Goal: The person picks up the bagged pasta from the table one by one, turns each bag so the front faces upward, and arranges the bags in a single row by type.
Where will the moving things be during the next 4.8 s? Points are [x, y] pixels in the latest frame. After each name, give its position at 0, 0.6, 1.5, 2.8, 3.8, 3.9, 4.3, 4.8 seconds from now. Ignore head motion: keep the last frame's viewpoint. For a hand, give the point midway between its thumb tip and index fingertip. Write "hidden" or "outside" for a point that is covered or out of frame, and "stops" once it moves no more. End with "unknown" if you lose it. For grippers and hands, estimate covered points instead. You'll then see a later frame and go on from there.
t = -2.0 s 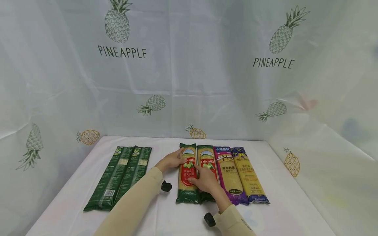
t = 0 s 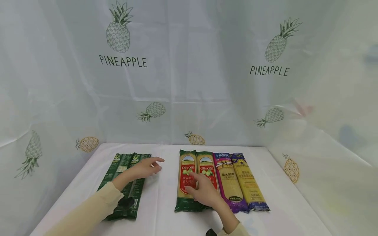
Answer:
green and red Olivoila pasta bag: [132, 186] [132, 186] [132, 185] [142, 183] [177, 177] [179, 179] [182, 178] [184, 176]
left hand: [162, 167] [131, 166] [130, 170] [144, 165] [176, 156] [178, 157] [181, 156] [184, 158]
right hand: [187, 183] [154, 189] [132, 194] [145, 191] [185, 184] [186, 186] [189, 184] [188, 182]

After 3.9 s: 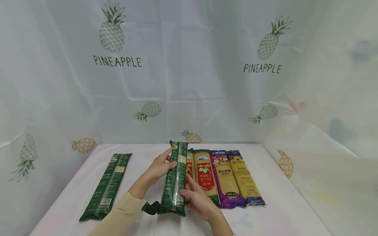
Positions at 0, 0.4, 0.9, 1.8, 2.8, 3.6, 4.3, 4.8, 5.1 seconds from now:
green and red Olivoila pasta bag: [176, 177] [180, 175] [181, 174] [181, 174] [180, 172] [181, 171] [183, 171] [179, 173] [178, 172]
right hand: [183, 183] [187, 182] [186, 180] [188, 178] [184, 178] [186, 180] [186, 179] [182, 179] [186, 176]

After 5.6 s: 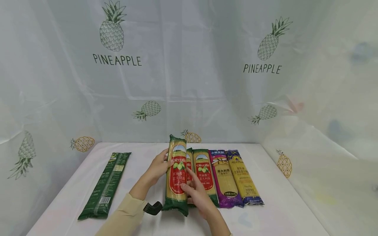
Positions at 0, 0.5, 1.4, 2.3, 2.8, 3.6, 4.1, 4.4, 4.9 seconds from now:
green and red Olivoila pasta bag: [177, 174] [176, 178] [164, 176] stops
left hand: [172, 156] [171, 157] [160, 157] [160, 162] [160, 162] [160, 162] [160, 160] [158, 161] [147, 160]
right hand: [185, 177] [183, 180] [169, 177] [167, 179] [167, 178] [167, 179] [167, 178] [167, 179] [163, 184]

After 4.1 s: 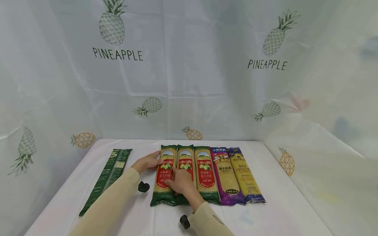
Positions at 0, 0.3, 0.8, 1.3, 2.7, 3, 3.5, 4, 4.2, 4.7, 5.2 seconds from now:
green and red Olivoila pasta bag: [107, 178] [107, 178] [107, 178] [107, 178] [111, 181] [122, 177] [157, 167] [181, 168] [183, 169] stops
left hand: [161, 158] [160, 159] [148, 157] [114, 155] [113, 163] [122, 158] [154, 147] [176, 149] [178, 150] [180, 151] [182, 151]
right hand: [168, 176] [168, 177] [165, 183] [137, 190] [113, 198] [126, 192] [162, 184] [188, 176] stops

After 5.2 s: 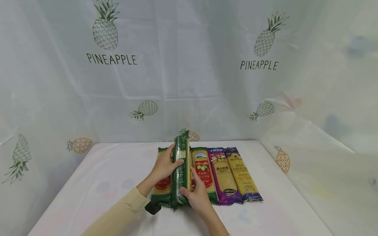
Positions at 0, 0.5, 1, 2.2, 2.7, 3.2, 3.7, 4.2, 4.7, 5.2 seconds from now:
left hand: [179, 153] [176, 153] [176, 153] [178, 153] [173, 152] [171, 153] [173, 154] [176, 154] [173, 155] [170, 153]

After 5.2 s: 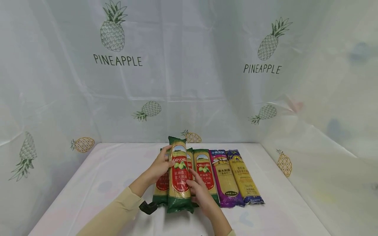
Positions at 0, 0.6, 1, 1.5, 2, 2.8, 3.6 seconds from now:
green and red Olivoila pasta bag: [179, 173] [179, 177] [172, 176] [152, 176] [144, 176] [144, 178] hidden
left hand: [173, 154] [172, 157] [166, 156] [148, 153] [139, 154] [141, 159] unknown
right hand: [189, 176] [186, 179] [178, 177] [158, 177] [148, 181] [146, 184] unknown

